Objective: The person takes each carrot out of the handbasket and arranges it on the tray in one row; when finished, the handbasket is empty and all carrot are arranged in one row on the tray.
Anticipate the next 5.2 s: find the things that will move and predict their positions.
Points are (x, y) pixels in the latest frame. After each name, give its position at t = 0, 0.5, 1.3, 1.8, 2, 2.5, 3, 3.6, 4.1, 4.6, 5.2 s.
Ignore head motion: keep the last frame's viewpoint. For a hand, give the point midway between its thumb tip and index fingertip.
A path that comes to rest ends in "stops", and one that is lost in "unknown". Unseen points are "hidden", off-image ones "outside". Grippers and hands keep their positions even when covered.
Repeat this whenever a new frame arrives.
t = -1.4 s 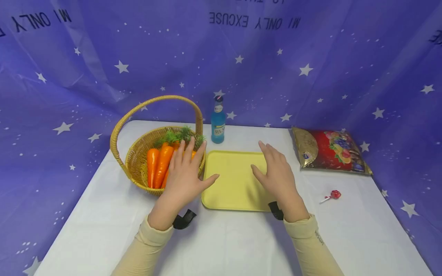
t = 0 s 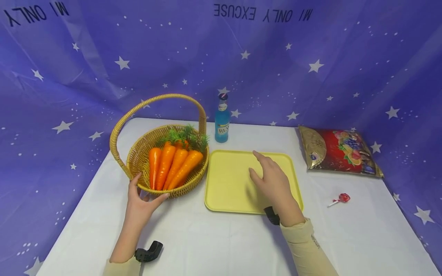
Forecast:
orange carrot with green top: (186, 169) (186, 169) (186, 169) (179, 173) (180, 170) (186, 163) (197, 155) (221, 173) (212, 184) stops
right hand: (251, 161) (227, 162) (188, 157) (182, 158) (180, 156) (184, 149) (198, 144) (220, 158) (208, 170) (207, 169) (213, 164)

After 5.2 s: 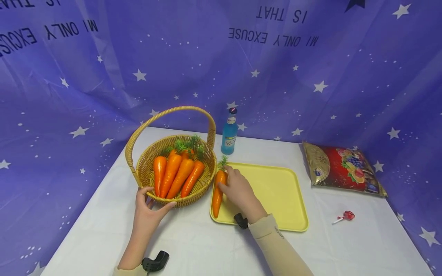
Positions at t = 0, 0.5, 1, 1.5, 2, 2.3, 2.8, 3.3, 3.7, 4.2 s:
orange carrot with green top: (182, 176) (182, 176) (182, 176) (182, 176) (179, 177) (179, 175) (182, 167) (196, 164) (219, 171) (248, 186)
right hand: (220, 174) (203, 159) (186, 169) (179, 170) (174, 170) (174, 167) (178, 159) (192, 157) (218, 166) (246, 178)

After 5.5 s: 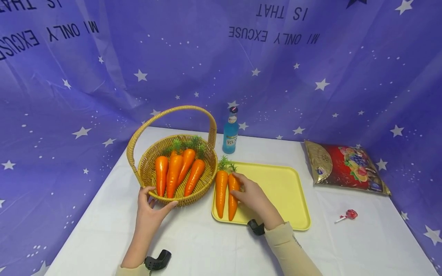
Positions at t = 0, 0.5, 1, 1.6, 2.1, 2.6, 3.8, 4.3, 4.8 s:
orange carrot with green top: (195, 176) (195, 176) (195, 176) (195, 176) (191, 178) (191, 176) (190, 160) (205, 159) (245, 167)
right hand: (231, 182) (234, 178) (220, 164) (191, 167) (186, 176) (186, 177) (183, 164) (197, 168) (238, 173)

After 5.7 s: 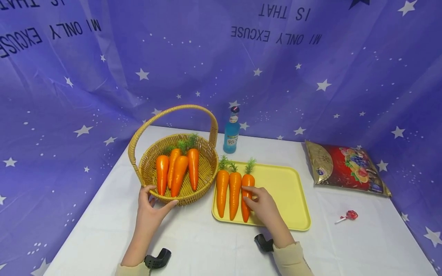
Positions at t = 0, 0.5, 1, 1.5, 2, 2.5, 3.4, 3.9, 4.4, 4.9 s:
right hand: (242, 194) (241, 193) (242, 193) (247, 186) (233, 171) (205, 166) (189, 171) (188, 172) (188, 174) (188, 178)

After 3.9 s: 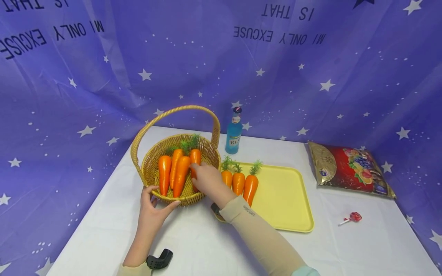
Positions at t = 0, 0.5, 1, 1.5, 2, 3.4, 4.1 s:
orange carrot with green top: (195, 165) (195, 164) (196, 163) (194, 162) (193, 160) (216, 168) (253, 175)
right hand: (190, 172) (190, 175) (190, 178) (190, 172) (186, 170) (209, 183) (246, 189)

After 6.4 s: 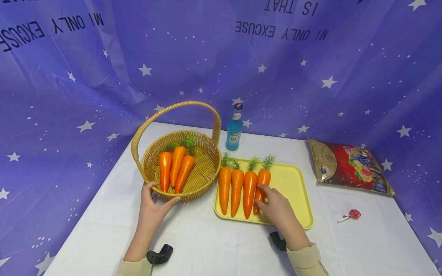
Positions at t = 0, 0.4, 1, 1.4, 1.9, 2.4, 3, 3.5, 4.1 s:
right hand: (256, 194) (256, 185) (221, 170) (202, 165) (191, 166) (186, 168) (184, 171) (181, 171) (178, 172)

